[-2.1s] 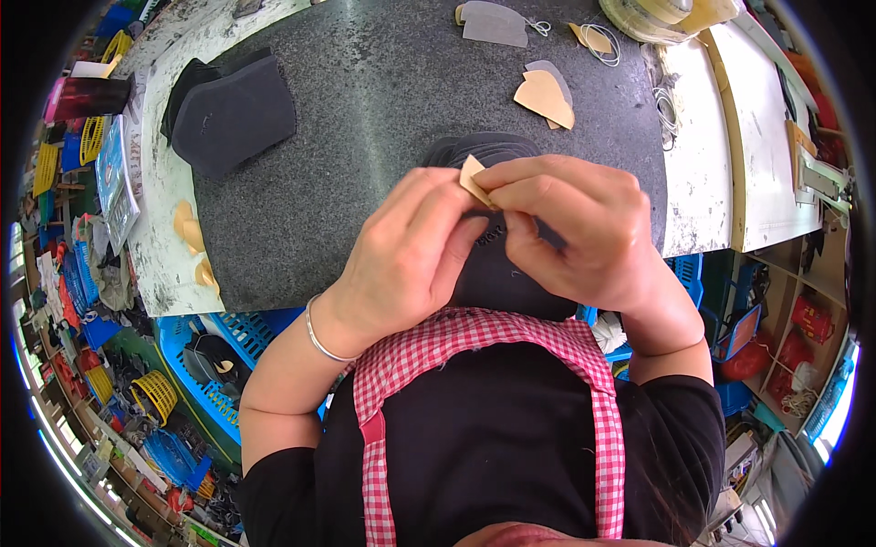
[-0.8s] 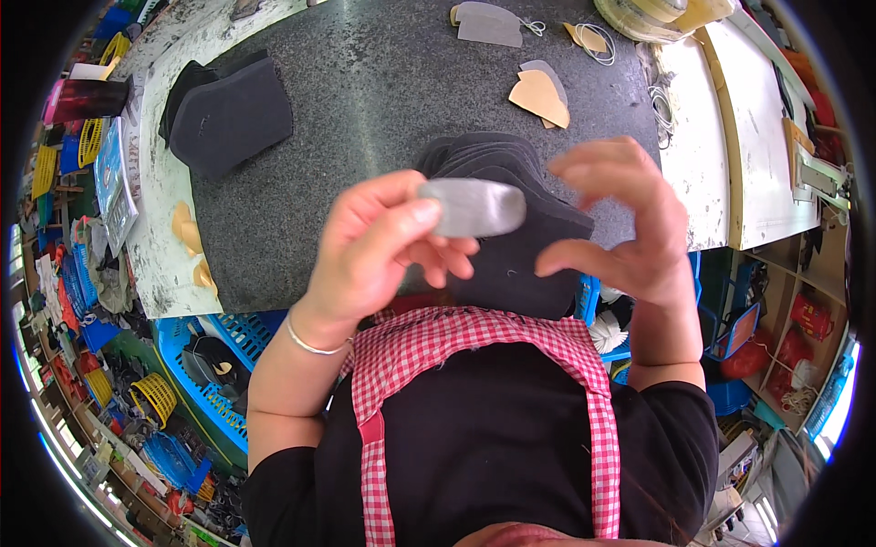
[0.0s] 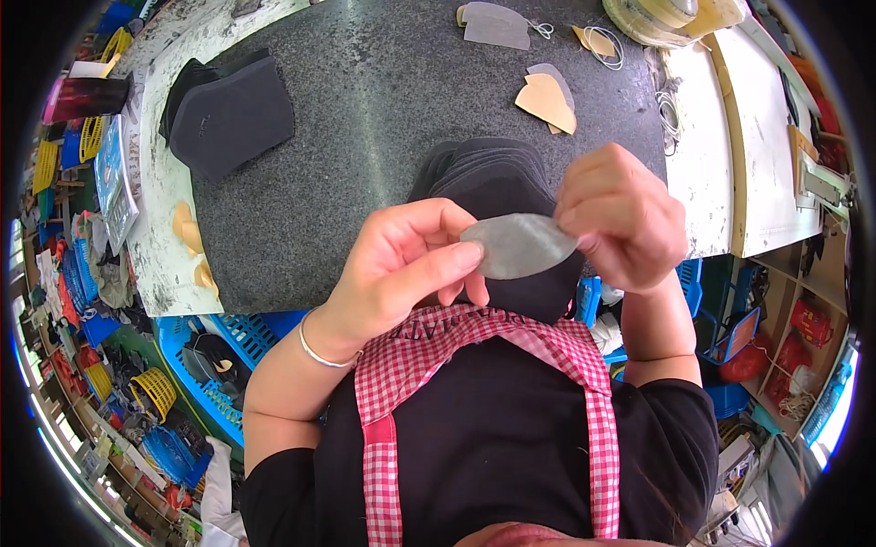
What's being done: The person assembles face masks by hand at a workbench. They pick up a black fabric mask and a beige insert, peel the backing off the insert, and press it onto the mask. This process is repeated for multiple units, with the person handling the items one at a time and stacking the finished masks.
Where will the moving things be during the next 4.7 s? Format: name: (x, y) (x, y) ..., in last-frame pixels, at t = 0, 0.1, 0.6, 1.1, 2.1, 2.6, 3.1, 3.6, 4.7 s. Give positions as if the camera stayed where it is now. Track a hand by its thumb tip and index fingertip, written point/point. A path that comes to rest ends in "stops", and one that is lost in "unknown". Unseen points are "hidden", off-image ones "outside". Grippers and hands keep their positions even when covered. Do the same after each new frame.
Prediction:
grey insert with beige backing: (517, 245) (558, 169) (487, 212) (484, 209) hidden hidden hidden hidden hidden
grey insert with beige backing: (546, 101) (546, 101) (546, 101) (543, 105) (482, 211) (466, 187) (490, 211) (516, 168) (502, 251)
stack of black masks with inserts: (500, 205) (500, 205) (500, 205) (500, 205) (500, 205) (500, 205) (500, 205) (500, 205) (503, 227)
black fabric mask: (233, 119) (233, 119) (233, 119) (229, 121) (516, 272) (516, 272) (516, 272) (516, 272) (507, 272)
left hand: (475, 274)/(480, 248) (485, 295)/(486, 250) (474, 281)/(484, 268) (210, 171)/(223, 110) (466, 239)/(480, 231) (474, 224)/(481, 201) (437, 226)/(437, 234) (503, 283)/(504, 254) (492, 292)/(450, 143)
right hand: (552, 232)/(568, 195) (577, 186)/(586, 181) (510, 199)/(533, 204) (541, 106)/(581, 99) (502, 213)/(500, 202) (492, 207)/(493, 191) (577, 192)/(558, 175) (550, 203)/(551, 192) (508, 281)/(538, 183)

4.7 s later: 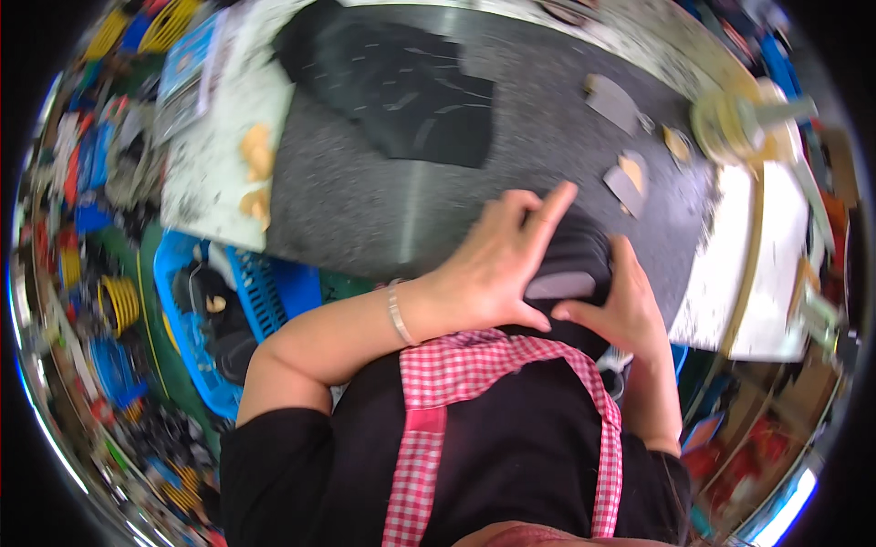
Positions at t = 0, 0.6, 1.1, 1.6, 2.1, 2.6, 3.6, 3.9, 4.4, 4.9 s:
grey insert with beige backing: (561, 286) (501, 187) (220, 138) (211, 134) stops
grey insert with beige backing: (623, 191) (623, 191) (623, 191) (623, 191) (623, 191) (628, 191) (582, 208) (586, 219) (562, 215) (560, 205)
stack of black masks with inserts: (568, 267) (464, 192) (223, 172) (217, 166) stops
stack of black fabric masks: (390, 85) (390, 85) (356, 62) (337, 32) (467, 31) (490, 87) (488, 103) stops
black fabric mask: (561, 304) (470, 229) (219, 175) (212, 168) stops
black fabric mask: hidden hidden hidden hidden hidden (516, 95) (567, 262) stops
left hand: (538, 318)/(561, 184) (458, 248)/(384, 133) (210, 167)/(195, 146) (293, 11)/(301, 19) (477, 120)/(483, 50) (455, 161)/(508, 130) (555, 231)/(559, 232) (567, 240)/(565, 231) (514, 195)/(518, 210) (507, 258)/(513, 251)
right hand: (555, 313)/(601, 241) (483, 216)/(535, 155) (389, 112)/(390, 23) (359, 30)/(373, 5) (522, 23)/(489, 2) (619, 200)/(636, 189) (565, 245)/(579, 233) (581, 236)/(583, 226) (585, 260)/(602, 229) (566, 212)/(568, 217)

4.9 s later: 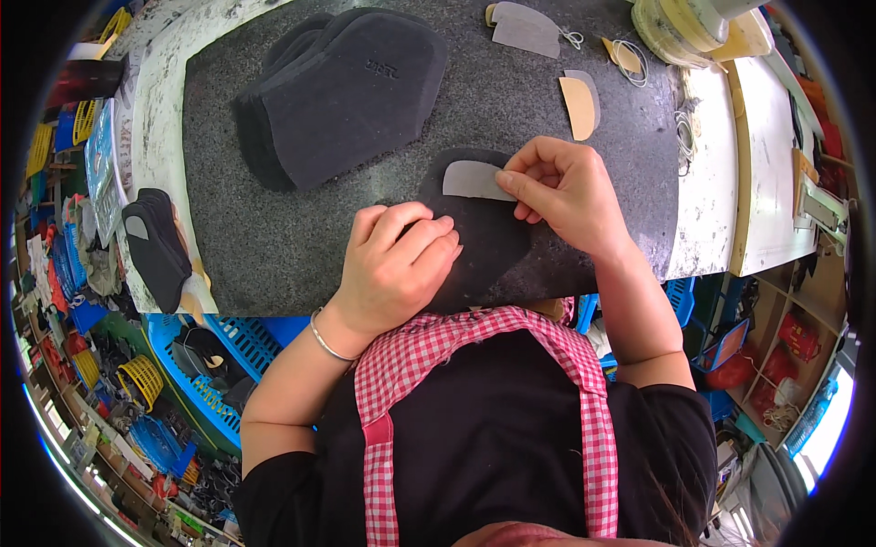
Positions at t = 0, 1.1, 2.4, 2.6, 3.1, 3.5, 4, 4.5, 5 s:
grey insert with beige backing: (578, 108) (548, 146) (468, 178) (554, 242) (542, 188) (610, 148) (512, 182) (467, 183) (445, 178)
black fabric mask: (352, 100) (479, 232) (505, 281) (505, 281) (505, 281) (491, 257) (484, 243) stops
black fabric mask: hidden (345, 99) (345, 99) (345, 99) (345, 99) (345, 99) (345, 99) (345, 99) (346, 80)
left hand: (449, 249)/(450, 242) (489, 304)/(497, 252) (449, 210)/(433, 228) (522, 244)/(519, 233) (527, 234)/(528, 211) (489, 228)/(490, 194) (458, 250)/(475, 229) (451, 253)/(464, 234) (344, 142)/(358, 108)
right hand: (501, 177)/(508, 181) (557, 144)/(551, 136) (581, 298)/(578, 269) (547, 220)/(555, 214) (548, 204)/(564, 206) (635, 165)/(634, 169) (543, 179)/(549, 182) (488, 183)/(524, 180) (573, 107)/(581, 97)

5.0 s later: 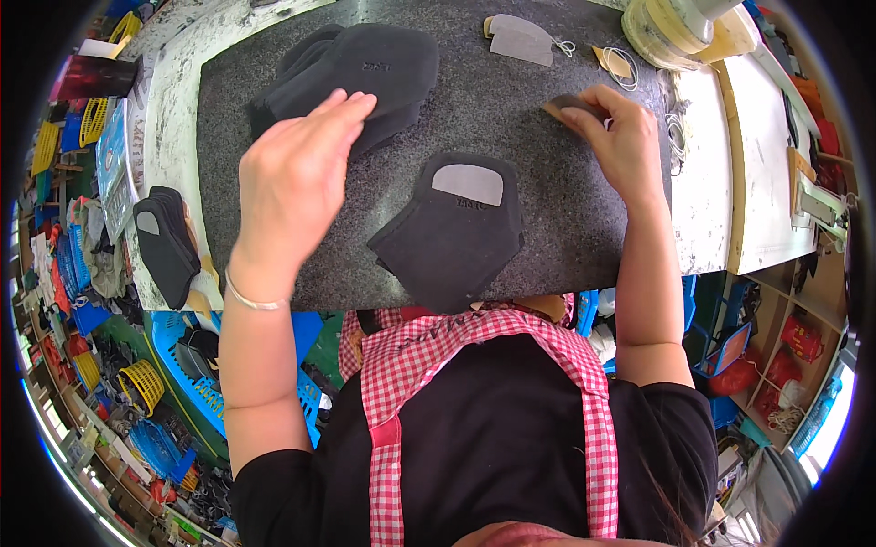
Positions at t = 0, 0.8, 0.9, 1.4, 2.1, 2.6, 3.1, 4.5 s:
grey insert with beige backing: (575, 108) (487, 176) (487, 182) (457, 183) (485, 197) (455, 180) stops
grey insert with beige backing: hidden (557, 117) (557, 117) (557, 117) (557, 117) (558, 133) (525, 168) (496, 199)
black fabric mask: (359, 85) (479, 266) (479, 266) (479, 266) (479, 266) (479, 266) hidden hidden
black fabric mask: hidden (355, 100) (355, 100) (355, 100) (355, 100) (358, 87) (487, 234) (506, 281)
beige backing paper: hidden hidden hidden (571, 288) (535, 287) stops
left hand: (355, 141)/(369, 110) (474, 204)/(485, 205) (475, 213)/(483, 212) (418, 183)/(419, 198) (455, 256)/(461, 241) (343, 139)/(358, 103) (473, 288)/(483, 243) (495, 254)/(498, 244)
right hand: (568, 113)/(577, 103) (492, 213)/(496, 194) (495, 215)/(499, 200) (565, 241)/(555, 218) (502, 205)/(525, 204) (558, 134)/(565, 109) (529, 155)/(533, 144) (530, 208)/(534, 197)

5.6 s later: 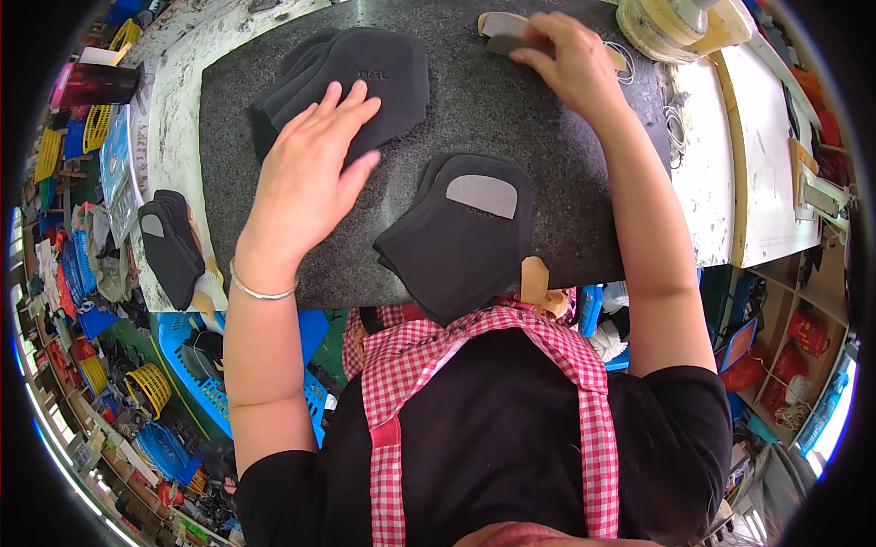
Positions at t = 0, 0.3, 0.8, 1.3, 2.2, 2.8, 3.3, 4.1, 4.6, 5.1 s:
grey insert with beige backing: (512, 45) (546, 91) (479, 166) (482, 177) (489, 197) (478, 188) hidden hidden hidden hidden
grey insert with beige backing: hidden (547, 127) (547, 127) (547, 127) (547, 127) (554, 151) (502, 202) (444, 156) (496, 215) (494, 200)
black fabric mask: (359, 93) (474, 204) (481, 252) (481, 252) (481, 252) (481, 252) hidden hidden hidden hidden
black fabric mask: hidden (348, 102) (348, 102) (348, 102) (348, 102) (347, 90) (485, 269) stops
left hand: (360, 150)/(372, 102) (447, 255)/(463, 214) (472, 186)/(484, 176) (480, 211)/(486, 197) (453, 255)/(461, 235) (327, 136)/(335, 110) (485, 236)/(488, 209) (413, 182)/(411, 188) (482, 252)/(479, 246) (465, 255)/(468, 243)
right hand: (516, 48)/(524, 32) (553, 102)/(552, 97) (505, 197)/(496, 173) (509, 194)/(504, 188) (508, 197)/(517, 200) (559, 147)/(567, 129) (514, 192)/(512, 181) (582, 202)/(572, 190) (522, 211)/(525, 206) (524, 197)/(539, 173)

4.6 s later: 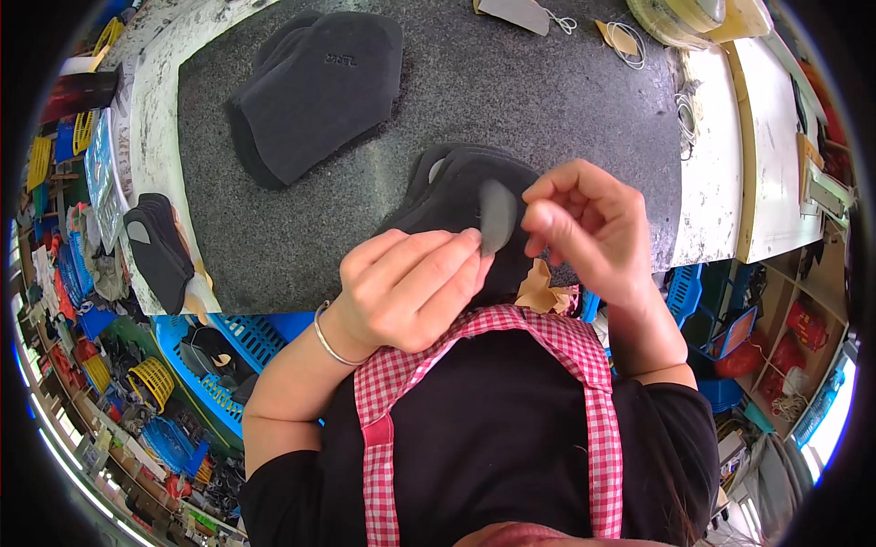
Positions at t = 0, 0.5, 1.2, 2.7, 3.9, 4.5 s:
grey insert with beige backing: (495, 216) (492, 195) (492, 192) hidden hidden hidden
grey insert with beige backing: hidden hidden (503, 21) (488, 175) (503, 193) (497, 187)
bunch of grey inserts: (515, 14) (515, 14) (504, 18) (515, 36) stops
black fabric mask: (326, 96) (326, 96) (323, 81) (489, 262) stops
left hand: (480, 253)/(477, 249) (461, 252)/(464, 241) (321, 148)/(331, 94) (489, 198)/(495, 191) (448, 193)/(456, 212) (452, 233)/(461, 220)
right hand: (523, 209)/(526, 203) (526, 190)/(542, 165) (511, 35)/(514, 9) (521, 182)/(523, 175) (541, 208)/(558, 189) (529, 171)/(564, 166)

